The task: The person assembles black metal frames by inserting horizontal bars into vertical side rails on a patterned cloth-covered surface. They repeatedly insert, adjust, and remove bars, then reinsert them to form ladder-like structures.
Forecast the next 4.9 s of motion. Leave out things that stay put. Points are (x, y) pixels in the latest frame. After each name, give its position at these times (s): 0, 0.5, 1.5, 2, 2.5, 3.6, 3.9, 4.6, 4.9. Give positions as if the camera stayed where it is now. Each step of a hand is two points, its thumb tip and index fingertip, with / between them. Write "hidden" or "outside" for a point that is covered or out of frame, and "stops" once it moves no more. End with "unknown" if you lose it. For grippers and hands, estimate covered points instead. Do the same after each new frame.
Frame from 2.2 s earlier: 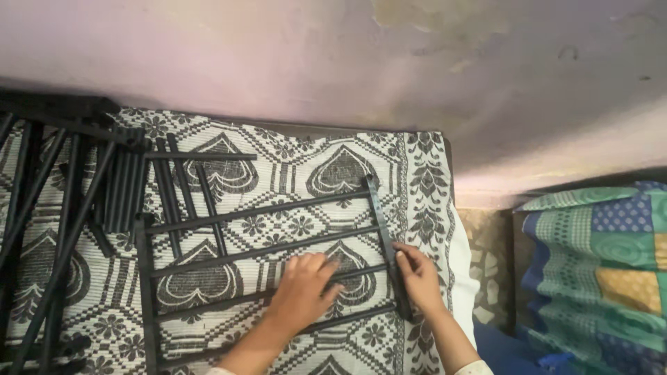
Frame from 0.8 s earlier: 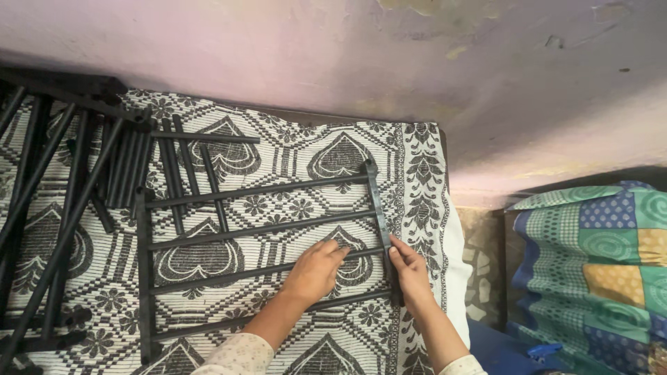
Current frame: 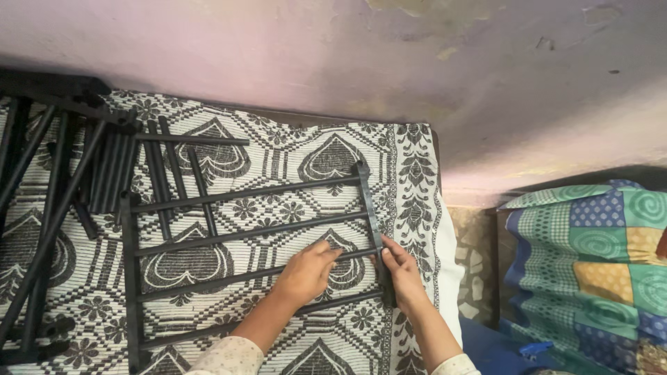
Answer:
black ladder-like rack frame: (257, 254) (259, 255) (260, 248) (260, 246) (263, 242) (257, 243) stops
left hand: (331, 264)/(341, 251) (332, 261)/(341, 249) (335, 304)/(347, 290) (337, 300)/(350, 284) (336, 298)/(347, 287) (325, 305)/(344, 281) (329, 300)/(345, 282) (328, 302)/(341, 285) (326, 304)/(338, 285)
right hand: (384, 249)/(378, 237) (381, 251)/(377, 236) (386, 250)/(382, 235) (385, 250)/(382, 233) (386, 249)/(381, 232) (376, 255)/(379, 234) (376, 256)/(373, 245) (371, 267)/(378, 264) (370, 266)/(374, 263)

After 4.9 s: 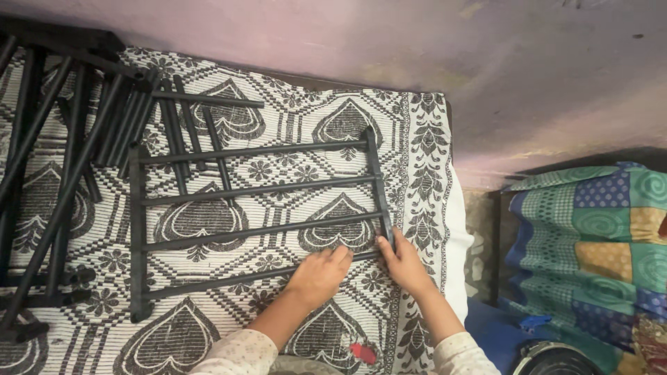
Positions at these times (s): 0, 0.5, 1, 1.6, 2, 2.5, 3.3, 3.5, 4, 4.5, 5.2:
left hand: (333, 273)/(345, 256) (329, 259)/(338, 248) (341, 258)/(348, 249) (350, 256)/(356, 246) (349, 256)/(356, 244) (347, 254)/(355, 244) (333, 227)/(349, 207) (339, 225)/(348, 208) (365, 217)/(351, 215) (360, 212)/(355, 212) (358, 213)/(359, 212)
right hand: (378, 238)/(381, 236) (377, 248)/(377, 246) (391, 239)/(382, 233) (401, 233)/(392, 218) (401, 234)/(393, 217) (393, 235)/(390, 217) (376, 215)/(384, 201) (374, 211)/(386, 198) (374, 211)/(383, 204) (372, 212)/(380, 211) (383, 207)/(367, 206)

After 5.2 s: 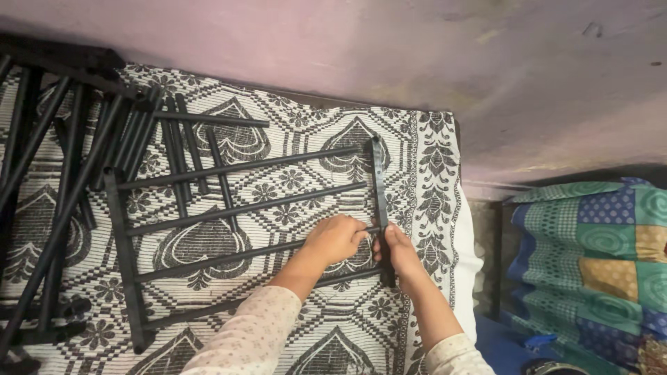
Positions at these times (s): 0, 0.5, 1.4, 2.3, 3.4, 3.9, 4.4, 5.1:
black ladder-like rack frame: (255, 228) (258, 228) (257, 230) (252, 241) (254, 243) (248, 248) stops
left hand: (365, 234)/(365, 233) (365, 237)/(363, 238) (367, 237)/(365, 234) (336, 211)/(349, 192) (340, 212)/(355, 200) (335, 181)/(336, 162) (329, 182)/(340, 167) (328, 180)/(342, 167)
right hand: (389, 227)/(373, 225) (389, 227)/(374, 225) (390, 226)/(373, 219) (369, 208)/(380, 189) (374, 213)/(376, 194) (362, 188)/(377, 167) (360, 187)/(371, 163) (361, 188)/(370, 163)

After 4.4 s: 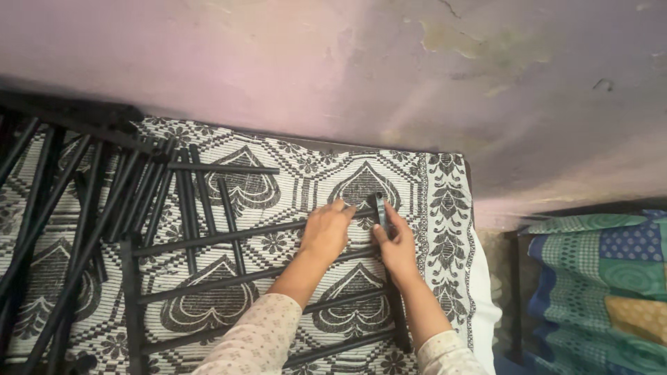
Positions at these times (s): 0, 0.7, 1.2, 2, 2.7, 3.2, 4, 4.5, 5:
black ladder-like rack frame: (265, 295) (267, 295) (272, 295) (277, 284) (276, 282) (275, 285) (273, 277) (277, 273) (274, 271)
left hand: (344, 223)/(355, 208) (343, 222)/(356, 209) (352, 232)/(353, 205) (358, 296)/(352, 289) (359, 294)/(353, 289) (375, 329)/(367, 303) (374, 334)/(377, 322) (372, 327)/(374, 314) (369, 322)/(370, 313)
right hand: (375, 227)/(385, 203) (375, 228)/(384, 203) (390, 230)/(393, 208) (403, 271)/(398, 252) (403, 274)/(398, 255) (401, 276)/(396, 256) (403, 274)/(396, 251) (404, 269)/(399, 247) (393, 287)/(400, 260)

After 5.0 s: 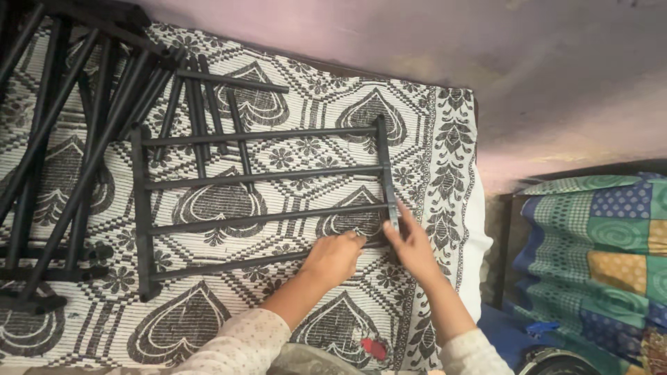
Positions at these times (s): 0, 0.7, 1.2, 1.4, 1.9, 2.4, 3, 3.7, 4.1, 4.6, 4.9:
left hand: (360, 252)/(362, 245) (363, 251)/(366, 243) (365, 254)/(370, 243) (365, 253)/(370, 241) (365, 251)/(370, 240) (366, 251)/(366, 241) (370, 249)/(366, 240) (371, 248)/(370, 242) (372, 248)/(370, 241) (373, 247)/(370, 244) (366, 213)/(365, 195)
right hand: (388, 223)/(398, 198) (406, 217)/(384, 220) (412, 214)/(383, 214) (412, 215)/(382, 214) (410, 214)/(382, 214) (400, 216)/(380, 215) (399, 214)/(379, 215) (406, 212)/(381, 213) (406, 211)/(382, 215) (403, 212)/(381, 215) (394, 218)/(390, 207)

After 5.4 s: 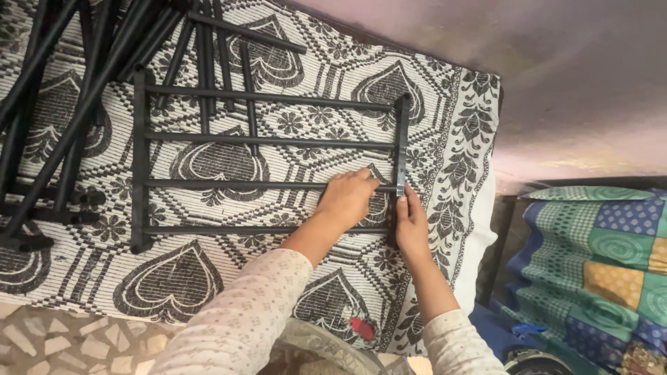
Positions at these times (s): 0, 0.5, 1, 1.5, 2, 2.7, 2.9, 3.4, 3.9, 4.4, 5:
black ladder-like rack frame: (271, 164) (272, 165) (270, 164) (272, 165) (270, 167) (270, 171) (269, 173) (270, 174) (268, 172) (275, 173) (305, 171)
left hand: (366, 196)/(376, 186) (361, 198)/(379, 186) (374, 177)/(374, 172) (360, 158)/(373, 144) (361, 157)/(376, 146) (363, 123)/(374, 111) (368, 120)/(375, 112) (362, 127)/(375, 113) (373, 115)/(382, 100) (143, 135)/(129, 124) (111, 89)/(102, 45)
right hand: (400, 199)/(401, 184) (401, 199)/(400, 185) (396, 189)/(407, 174) (393, 166)/(404, 151) (392, 168)/(404, 150) (393, 137)/(408, 117) (394, 140)/(407, 119) (394, 139)/(407, 118) (392, 139)/(405, 119) (394, 144)/(400, 126) (482, 158)/(506, 120)

